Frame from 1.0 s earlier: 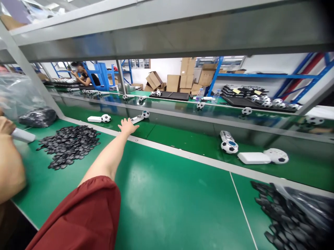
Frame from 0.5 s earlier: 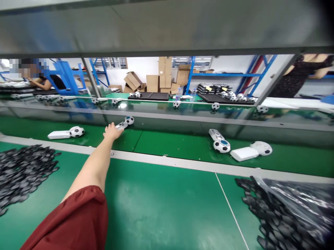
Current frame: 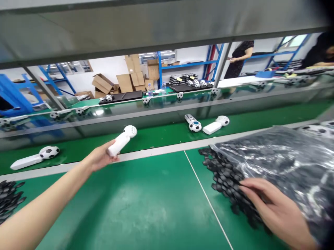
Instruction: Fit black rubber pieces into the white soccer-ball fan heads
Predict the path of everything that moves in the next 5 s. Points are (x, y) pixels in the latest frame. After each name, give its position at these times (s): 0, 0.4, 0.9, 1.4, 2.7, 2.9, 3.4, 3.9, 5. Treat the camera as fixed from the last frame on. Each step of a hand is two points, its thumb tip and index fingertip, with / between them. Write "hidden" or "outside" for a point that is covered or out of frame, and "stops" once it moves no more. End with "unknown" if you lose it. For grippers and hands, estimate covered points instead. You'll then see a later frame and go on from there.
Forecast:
white soccer-ball handheld fan: (123, 140) (163, 212) (160, 199) (190, 215) (192, 214) (192, 214) (193, 213) (194, 213) (182, 199)
black rubber pentagon piece: (240, 183) (235, 199) (219, 206) (210, 222) (208, 218) (206, 221) (206, 223) (204, 220) (184, 213)
left hand: (115, 142)/(120, 145) (155, 218)/(159, 212) (169, 212)/(159, 174) (200, 226)/(195, 187) (203, 222)/(196, 190) (203, 221)/(195, 189) (204, 222)/(195, 189) (200, 222)/(193, 190) (176, 201)/(194, 190)
right hand: (243, 189)/(241, 186) (242, 204)/(236, 200) (223, 208)/(221, 208) (214, 225)/(211, 224) (207, 224)/(205, 213) (211, 224)/(207, 222) (208, 224)/(207, 204) (213, 201)/(209, 191) (219, 197)/(220, 195)

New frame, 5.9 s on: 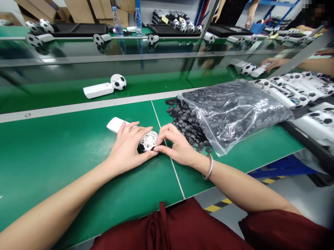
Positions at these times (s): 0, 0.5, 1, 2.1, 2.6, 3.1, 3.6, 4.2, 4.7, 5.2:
white soccer-ball handheld fan: (138, 137) (140, 138) (142, 133) (145, 135) (145, 135) (145, 135) (152, 137) (152, 135) (150, 135) (154, 136)
black rubber pentagon piece: (153, 149) (152, 151) (147, 154) hidden hidden hidden hidden hidden hidden hidden
black rubber pentagon piece: hidden hidden (176, 135) (154, 155) (153, 154) (152, 155) (146, 160) hidden hidden hidden
left hand: (157, 153)/(152, 129) (157, 157)/(153, 132) (155, 158)/(156, 134) (155, 160)/(157, 138) (151, 156)/(156, 140) (158, 162)/(157, 142) (147, 162)/(156, 143) (148, 157)/(150, 137) (143, 155)/(150, 137) (146, 157)/(151, 138)
right hand: (154, 149)/(158, 145) (161, 135)/(160, 124) (174, 138)/(173, 135) (156, 157)/(158, 154) (153, 156)/(155, 144) (167, 131)/(171, 132) (178, 132)/(178, 130) (182, 132)/(183, 133) (176, 131)/(175, 130) (178, 128)/(172, 124)

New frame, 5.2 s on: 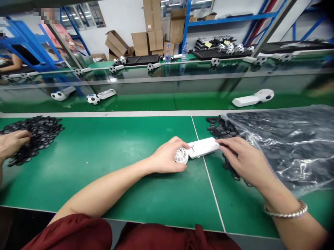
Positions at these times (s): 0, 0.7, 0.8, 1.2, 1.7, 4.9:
white soccer-ball handheld fan: (195, 149) (195, 155) (195, 155) (195, 154) (184, 143) (225, 91)
black rubber pentagon piece: hidden (195, 166) (192, 170) (190, 168) (181, 148) hidden
left hand: (185, 167)/(191, 150) (187, 170)/(197, 156) (188, 172)/(198, 156) (190, 170)/(197, 154) (184, 149)/(184, 135) unknown
right hand: (223, 147)/(216, 142) (198, 169)/(197, 171) (196, 171)/(194, 172) (192, 167)/(193, 167) (203, 156)/(205, 154) (213, 149)/(216, 141)

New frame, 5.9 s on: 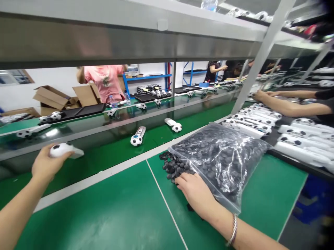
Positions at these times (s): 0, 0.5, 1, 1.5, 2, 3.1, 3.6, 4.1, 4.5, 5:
white soccer-ball handheld fan: (66, 151) (133, 203) (136, 188) (146, 230) (147, 210) (150, 215) (151, 217) (145, 206) stops
black rubber pentagon piece: hidden hidden (172, 187) (174, 189) (169, 207) (160, 221) (161, 222) (148, 220) stops
black rubber pentagon piece: hidden hidden hidden hidden hidden hidden hidden (173, 198) (169, 215) (160, 228)
left hand: (75, 149)/(64, 145) (137, 204)/(126, 174) (150, 190)/(133, 166) (160, 210)/(154, 183) (158, 222)/(153, 187) (168, 228)/(159, 193) (160, 227)/(156, 193) (140, 220)/(155, 194) (142, 222)/(157, 195) (168, 239)/(157, 193)
right hand: (180, 184)/(176, 186) (175, 189)/(169, 185) (175, 191)/(169, 188) (179, 193)/(175, 187) (171, 209)/(170, 210) (163, 225)/(157, 196) (169, 197)/(167, 188) (175, 201)/(172, 199) (171, 214)/(166, 215) (164, 227)/(161, 230)

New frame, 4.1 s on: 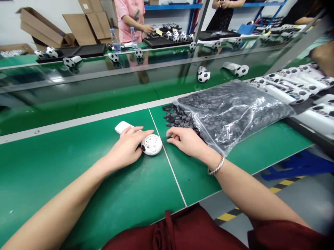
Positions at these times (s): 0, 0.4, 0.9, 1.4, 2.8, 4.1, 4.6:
black rubber pentagon piece: (168, 138) (161, 145) (153, 152) (154, 150) (140, 154) hidden hidden
black rubber pentagon piece: hidden hidden hidden hidden (156, 150) (151, 156) (150, 158)
left hand: (137, 146)/(153, 132) (138, 148)/(154, 133) (158, 159)/(154, 132) (158, 154)/(154, 133) (145, 158)/(156, 140) (152, 159)/(156, 144) (156, 165)/(156, 148)
right hand: (169, 140)/(166, 139) (164, 144)/(159, 144) (155, 152)/(153, 153) (156, 151)/(155, 137) (159, 153)/(155, 151) (150, 159)/(157, 155) (166, 130)/(166, 129)

